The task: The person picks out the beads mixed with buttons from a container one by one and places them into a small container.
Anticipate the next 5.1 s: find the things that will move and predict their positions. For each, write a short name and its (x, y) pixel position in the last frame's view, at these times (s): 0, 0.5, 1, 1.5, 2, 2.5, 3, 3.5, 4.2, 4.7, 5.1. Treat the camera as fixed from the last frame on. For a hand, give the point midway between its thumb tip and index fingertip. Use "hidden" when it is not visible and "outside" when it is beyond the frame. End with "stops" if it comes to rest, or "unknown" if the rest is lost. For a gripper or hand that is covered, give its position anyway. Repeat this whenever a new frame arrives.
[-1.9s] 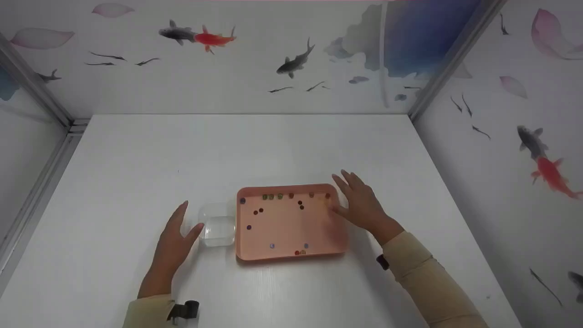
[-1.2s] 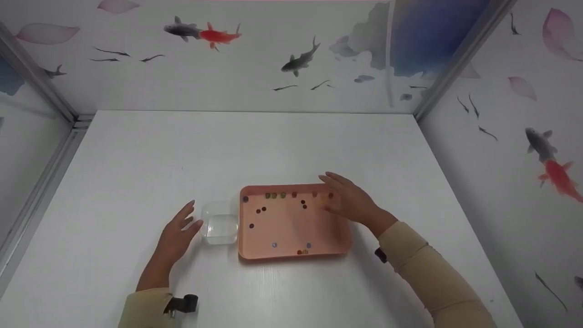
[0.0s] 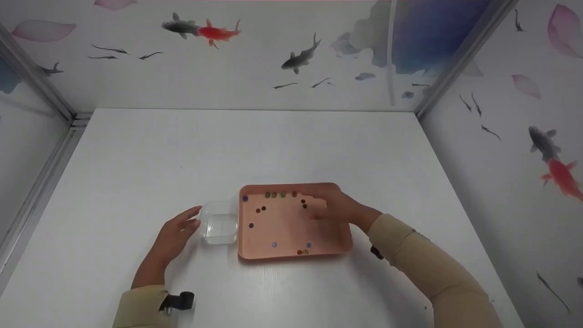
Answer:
right hand: (302, 202) (307, 214) (304, 224) (304, 239) (305, 248) (308, 251) (306, 251) (307, 252) (309, 251) (306, 251) (304, 242)

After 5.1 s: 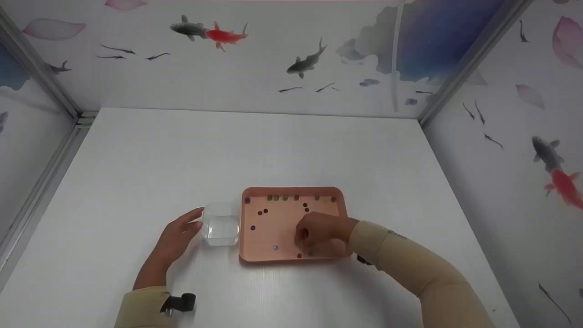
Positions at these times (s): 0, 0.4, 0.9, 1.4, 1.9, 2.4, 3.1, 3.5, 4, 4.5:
pale yellow-green bead: hidden (301, 232) (296, 222) (291, 212) (287, 202) (281, 198) (265, 198) (253, 199) (239, 204) (230, 208)
right hand: (305, 246) (305, 231) (299, 221) (295, 212) (291, 203) (285, 199) (269, 198) (254, 200) (243, 205) (234, 210)

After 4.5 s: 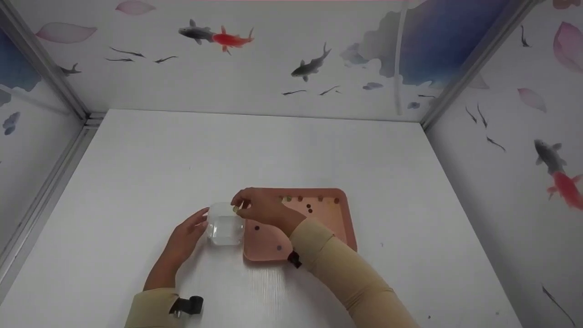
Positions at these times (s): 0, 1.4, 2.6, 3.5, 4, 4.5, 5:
pale yellow-green bead: (235, 209) (227, 243) stops
right hand: (239, 210) (234, 214) (240, 200) (265, 186) (277, 182) (292, 177) (305, 179)

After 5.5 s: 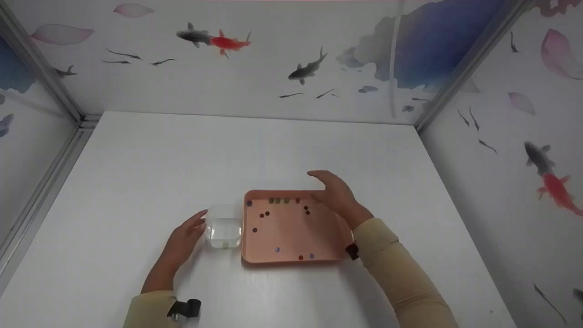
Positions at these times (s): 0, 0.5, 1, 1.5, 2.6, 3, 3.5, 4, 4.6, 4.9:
right hand: (313, 183) (319, 187) (322, 191) (326, 195) (326, 199) (327, 201) stops

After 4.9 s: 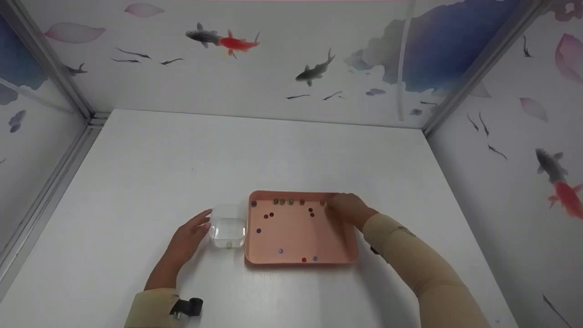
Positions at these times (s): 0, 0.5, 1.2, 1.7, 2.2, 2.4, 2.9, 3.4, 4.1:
right hand: (331, 208) (329, 208) (326, 204) (323, 198) (316, 194) (313, 193) (306, 192) (298, 192) (277, 198)

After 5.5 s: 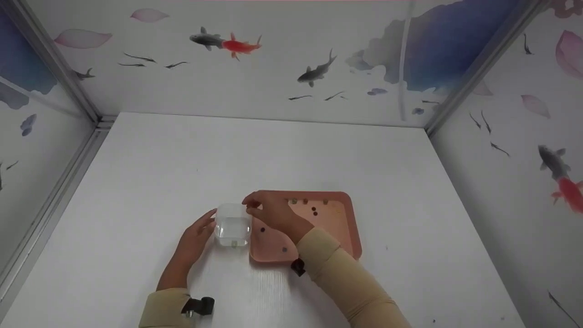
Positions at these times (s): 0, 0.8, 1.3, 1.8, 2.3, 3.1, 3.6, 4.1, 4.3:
dark brown bead: (248, 209) (238, 216) hidden hidden hidden (250, 231) stops
right hand: (250, 208) (241, 217) (240, 220) (238, 220) (235, 215) unknown

